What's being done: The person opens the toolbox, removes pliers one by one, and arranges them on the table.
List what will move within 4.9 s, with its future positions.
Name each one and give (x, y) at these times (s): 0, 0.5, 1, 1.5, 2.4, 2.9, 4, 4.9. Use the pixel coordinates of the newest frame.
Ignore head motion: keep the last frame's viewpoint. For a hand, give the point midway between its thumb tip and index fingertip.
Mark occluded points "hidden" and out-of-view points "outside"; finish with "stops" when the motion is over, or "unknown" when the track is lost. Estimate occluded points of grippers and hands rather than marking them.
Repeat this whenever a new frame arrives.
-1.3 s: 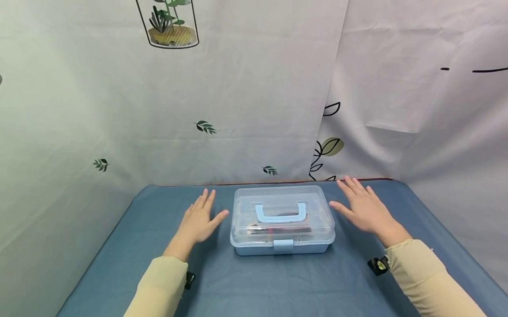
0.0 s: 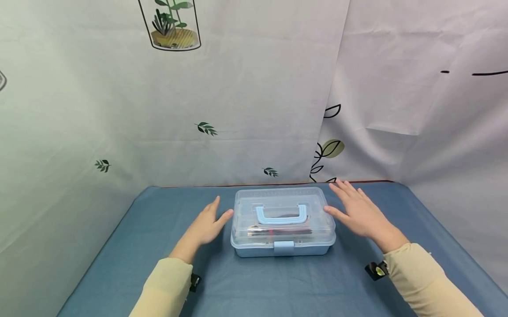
left hand: (220, 205) (223, 206) (228, 207) (233, 212) stops

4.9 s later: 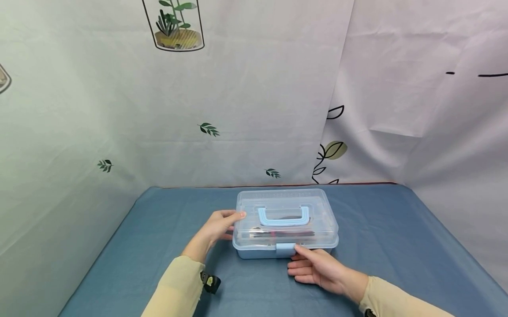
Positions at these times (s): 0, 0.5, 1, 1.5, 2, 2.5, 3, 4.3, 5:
right hand: (291, 257) (288, 256) (287, 255) (291, 255) (291, 257) (289, 262) (293, 267) (293, 270) (291, 277)

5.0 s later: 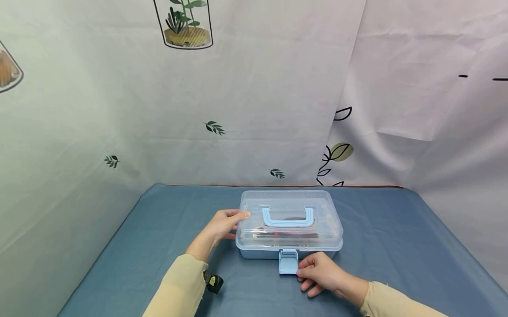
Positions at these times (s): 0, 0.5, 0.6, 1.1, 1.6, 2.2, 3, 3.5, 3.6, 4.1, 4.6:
left hand: (241, 215) (241, 214) (241, 215) (241, 215) (240, 214) (236, 210) (241, 216) (241, 219) (242, 220) (243, 226) (242, 229)
right hand: (293, 278) (292, 278) (293, 277) (296, 267) (304, 256) (327, 217) (327, 213) (326, 215) (326, 216) (329, 220) (330, 225)

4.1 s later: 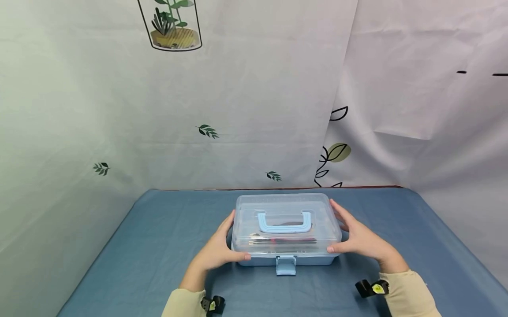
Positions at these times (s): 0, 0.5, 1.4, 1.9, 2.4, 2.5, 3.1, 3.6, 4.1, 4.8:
left hand: (238, 232) (238, 236) (238, 235) (237, 233) (237, 228) (237, 228) (236, 226) (234, 223) (232, 221) (232, 218)

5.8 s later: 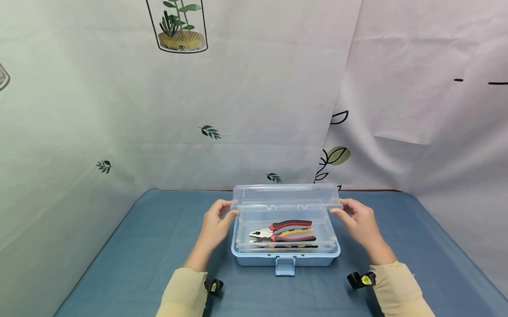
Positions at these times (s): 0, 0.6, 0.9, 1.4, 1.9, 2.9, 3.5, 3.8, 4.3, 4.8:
light blue toolbox with clear lid: (286, 225) (286, 223) (285, 221) (285, 219) (286, 218) (284, 216) stops
left hand: (233, 210) (232, 203) (232, 200) (231, 194) (233, 190) (233, 184) stops
right hand: (332, 208) (332, 201) (331, 198) (330, 193) (328, 189) (326, 182) (326, 177) stops

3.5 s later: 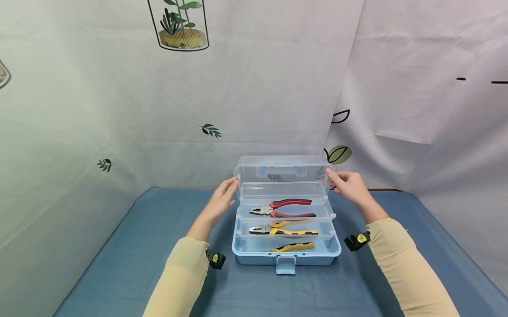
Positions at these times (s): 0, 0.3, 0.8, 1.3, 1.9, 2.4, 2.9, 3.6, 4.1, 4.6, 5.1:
left hand: (233, 181) (232, 180) (232, 178) (233, 181) (232, 186) (232, 188) (233, 190) (233, 192) (233, 194) stops

